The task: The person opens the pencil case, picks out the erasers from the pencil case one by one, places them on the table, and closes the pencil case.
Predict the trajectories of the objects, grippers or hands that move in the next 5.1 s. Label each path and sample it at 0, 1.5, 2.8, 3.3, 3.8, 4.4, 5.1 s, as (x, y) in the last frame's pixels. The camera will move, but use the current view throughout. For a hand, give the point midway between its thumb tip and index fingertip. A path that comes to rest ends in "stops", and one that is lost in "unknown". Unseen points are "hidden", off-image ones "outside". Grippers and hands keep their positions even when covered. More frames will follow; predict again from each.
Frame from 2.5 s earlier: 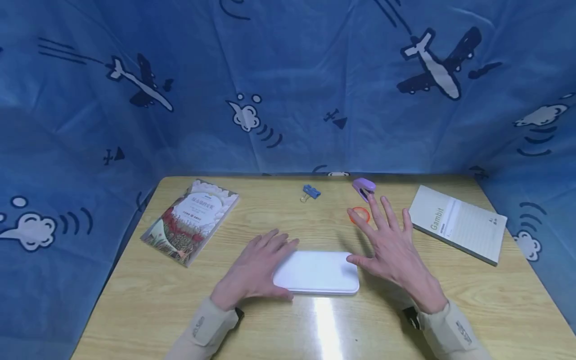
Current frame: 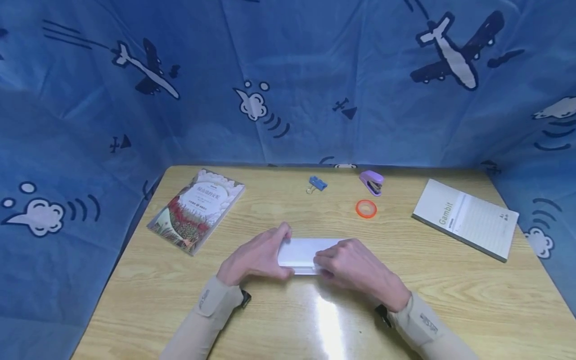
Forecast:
white pencil case: (313, 256) (313, 258) (319, 242) (319, 238) stops
left hand: (291, 253) (286, 249) (281, 238) (286, 242) stops
right hand: (324, 264) (322, 253) (323, 209) (321, 206) (305, 234) (301, 247) (302, 246)

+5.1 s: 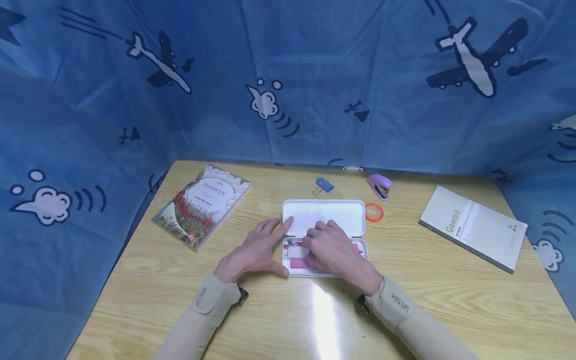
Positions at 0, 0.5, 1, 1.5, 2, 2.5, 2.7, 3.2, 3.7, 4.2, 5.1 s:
white eraser: (298, 251) (301, 247) (354, 239) (399, 249) stops
right hand: (308, 247) (309, 243) (363, 234) (404, 244) (400, 245) (398, 243) (398, 243) (379, 233) (324, 246) (324, 248) (333, 243)

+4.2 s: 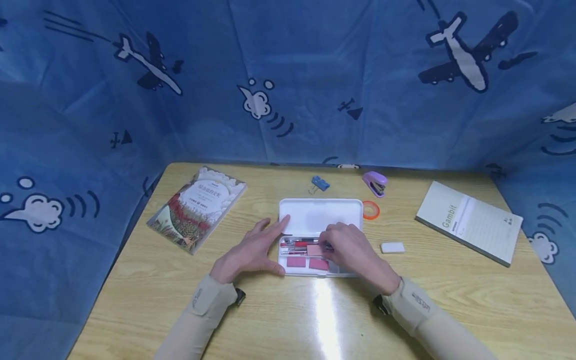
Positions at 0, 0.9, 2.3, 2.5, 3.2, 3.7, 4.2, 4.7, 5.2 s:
light pink eraser: (316, 250) (326, 246) (417, 243) (428, 247) stops
right hand: (320, 247) (330, 242) (420, 239) (429, 242) (430, 244) (428, 243) (428, 242) (391, 228) (355, 239)

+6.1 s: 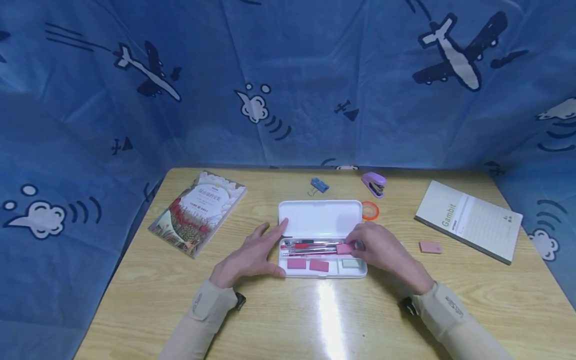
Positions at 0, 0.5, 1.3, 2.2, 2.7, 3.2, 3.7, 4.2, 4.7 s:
pink eraser: (347, 248) (355, 247) (388, 262) (396, 268) stops
right hand: (346, 245) (355, 245) (387, 258) (393, 265) (394, 265) (361, 251) (306, 261) (298, 256) (298, 258)

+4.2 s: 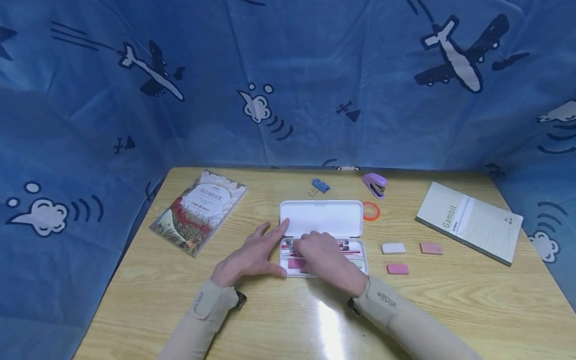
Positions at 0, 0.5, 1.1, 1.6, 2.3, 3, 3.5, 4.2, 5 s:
pink eraser: (297, 263) (297, 264) (306, 258) (346, 254) (432, 265) (437, 270) stops
right hand: (299, 256) (299, 257) (309, 258) (348, 254) (429, 262) (432, 268) (431, 268) (391, 252) (328, 261)

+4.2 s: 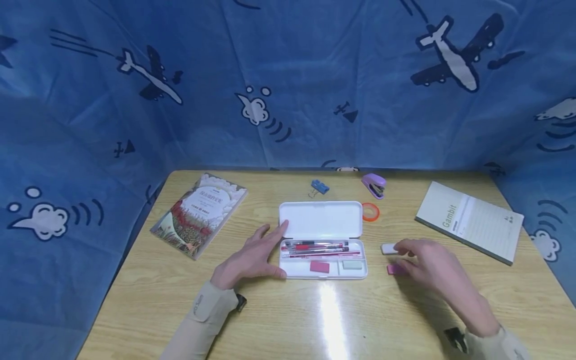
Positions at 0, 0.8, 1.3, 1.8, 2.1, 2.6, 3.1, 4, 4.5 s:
pink eraser: (320, 266) (320, 266) (317, 266) (315, 269) (314, 272) (314, 272) (321, 266) (405, 292) (403, 295)
right hand: (390, 253) (328, 262) (323, 265) (321, 265) (322, 267) (317, 266) (321, 262) (403, 287) (401, 289)

